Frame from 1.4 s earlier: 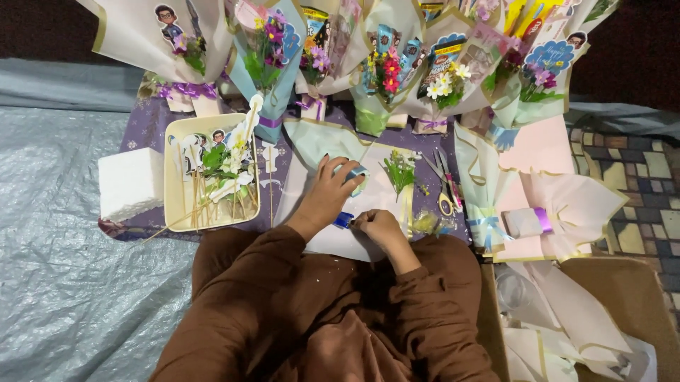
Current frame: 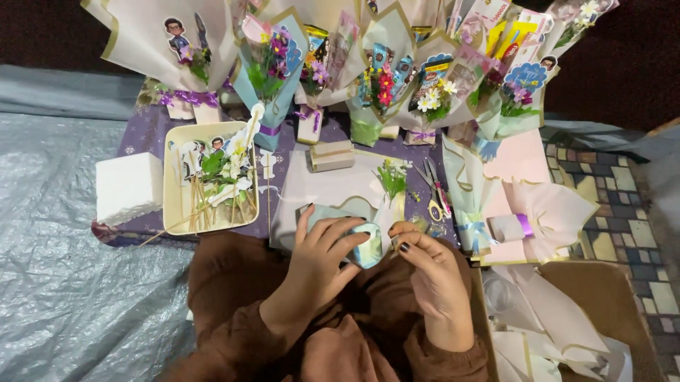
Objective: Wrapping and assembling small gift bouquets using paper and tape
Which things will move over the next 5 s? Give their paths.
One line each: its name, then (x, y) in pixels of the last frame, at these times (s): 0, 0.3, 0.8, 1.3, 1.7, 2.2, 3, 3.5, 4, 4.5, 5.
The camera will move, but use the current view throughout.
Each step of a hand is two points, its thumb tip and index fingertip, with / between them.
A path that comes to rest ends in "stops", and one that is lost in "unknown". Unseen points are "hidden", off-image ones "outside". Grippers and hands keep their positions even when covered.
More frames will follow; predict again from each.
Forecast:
pale blue gold-edged paper bouquet wrapper: (356, 228) (360, 238) (360, 239) (354, 241) (354, 240) (353, 237) (366, 251) (367, 251) (357, 242) (350, 235) (349, 234)
left hand: (359, 262)/(364, 238) (365, 274)/(368, 249) (368, 281)/(370, 251) (369, 283)/(370, 252) (368, 281)/(371, 254) (363, 279)/(363, 254) (376, 286)/(361, 257) (372, 288)/(364, 250) (370, 286)/(368, 251) (362, 284)/(367, 263) (369, 286)/(366, 267)
right hand: (404, 252)/(398, 248) (407, 261)/(400, 262) (400, 272)/(390, 277) (384, 267)/(378, 266) (380, 265)/(376, 260) (371, 265)/(376, 262) (373, 268)/(395, 242) (373, 266)/(388, 260) (375, 272)/(381, 267) (377, 276)/(384, 272) (377, 267)/(382, 261)

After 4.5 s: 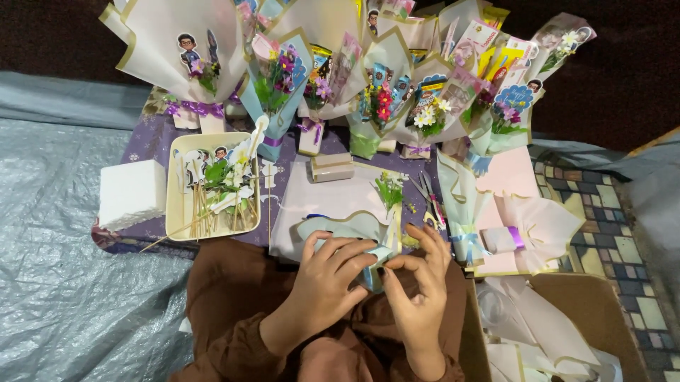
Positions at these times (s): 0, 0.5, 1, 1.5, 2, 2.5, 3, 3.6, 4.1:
pale blue gold-edged paper bouquet wrapper: (356, 236) (355, 234) (353, 232) (354, 232) (361, 240) (369, 250) (365, 251) (368, 253) (363, 248)
left hand: (367, 282)/(373, 261) (373, 284)/(371, 264) (365, 281)/(367, 271) (365, 284)/(368, 271) (366, 279)/(364, 250) (371, 283)/(365, 252) (367, 280)/(365, 251) (372, 281)/(366, 255) (359, 277)/(361, 248)
right hand: (381, 274)/(388, 270) (381, 265)/(387, 259) (380, 267)/(380, 253) (384, 264)/(385, 256) (373, 278)/(371, 250) (383, 288)/(398, 246) (379, 282)/(373, 260) (387, 284)/(391, 251) (371, 284)/(373, 257)

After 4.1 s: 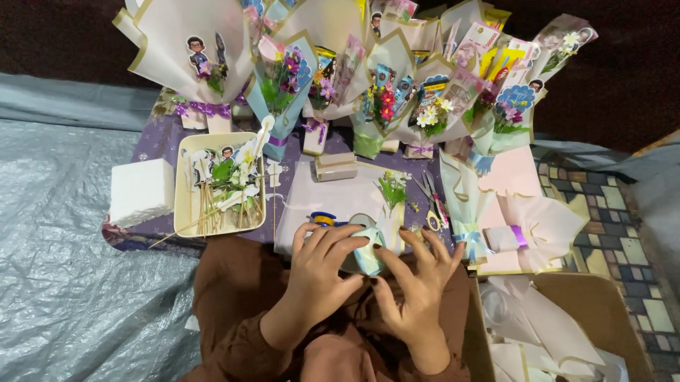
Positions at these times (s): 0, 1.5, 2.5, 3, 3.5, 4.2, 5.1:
pale blue gold-edged paper bouquet wrapper: (365, 242) (373, 216) (364, 225) (359, 260) (346, 276) (337, 308) (340, 307)
left hand: (362, 271)/(364, 242) (324, 238)/(321, 219) (352, 281)/(351, 262) (350, 288)/(355, 251) (328, 274)/(346, 277) (320, 278)/(336, 281) (308, 271)/(324, 274)
right hand: (373, 277)/(375, 251) (375, 280)/(374, 274) (366, 276)/(369, 262) (372, 284)/(374, 252) (355, 299)/(359, 260) (347, 311)/(359, 284) (347, 346)/(346, 339)

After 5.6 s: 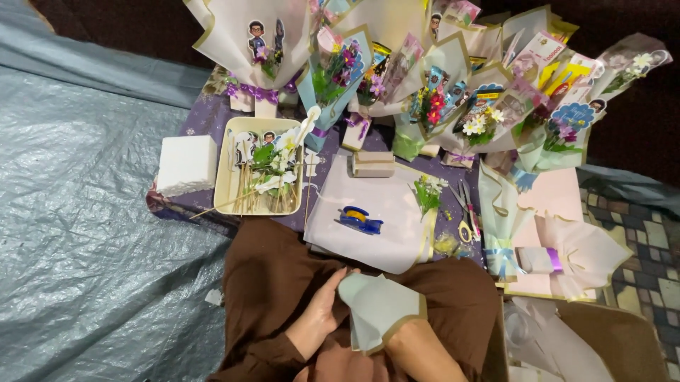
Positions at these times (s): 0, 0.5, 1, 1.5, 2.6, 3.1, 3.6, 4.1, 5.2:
pale blue gold-edged paper bouquet wrapper: (377, 308) (361, 320) (359, 322) (379, 317) (397, 144) (406, 115) (369, 79) (369, 53) (351, 44)
white-backed cartoon cutout on a stick: (244, 155) (244, 155) (244, 155) (244, 155) (244, 155) (244, 155) (244, 155) (244, 155) (250, 127)
left hand: (343, 269)/(357, 272) (335, 288)/(353, 290) (335, 296)/(350, 303) (358, 338)/(339, 293) (391, 189)/(373, 180) (402, 161)/(389, 145) (382, 136)/(370, 111) (369, 118)/(364, 119) (356, 112)/(357, 108)
right hand: (374, 310)/(370, 313) (367, 345)/(366, 345) (357, 343)/(355, 339) (379, 338)/(377, 326) (447, 208)/(444, 206) (412, 206)/(420, 213) (346, 202)/(344, 191) (254, 151)/(252, 150) (239, 137)/(245, 149)

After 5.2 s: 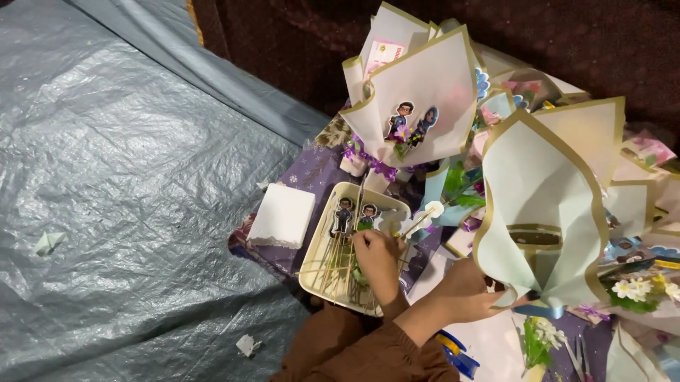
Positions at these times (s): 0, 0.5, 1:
pale blue gold-edged paper bouquet wrapper: (540, 214) (545, 218) (500, 211)
white-backed cartoon cutout on a stick: (359, 207) (388, 207) (426, 238)
left hand: (523, 300)/(516, 282) (523, 303)/(516, 283) (498, 287)/(510, 277)
right hand: (355, 235)/(355, 245) (367, 233)/(365, 228) (486, 271)/(499, 254)

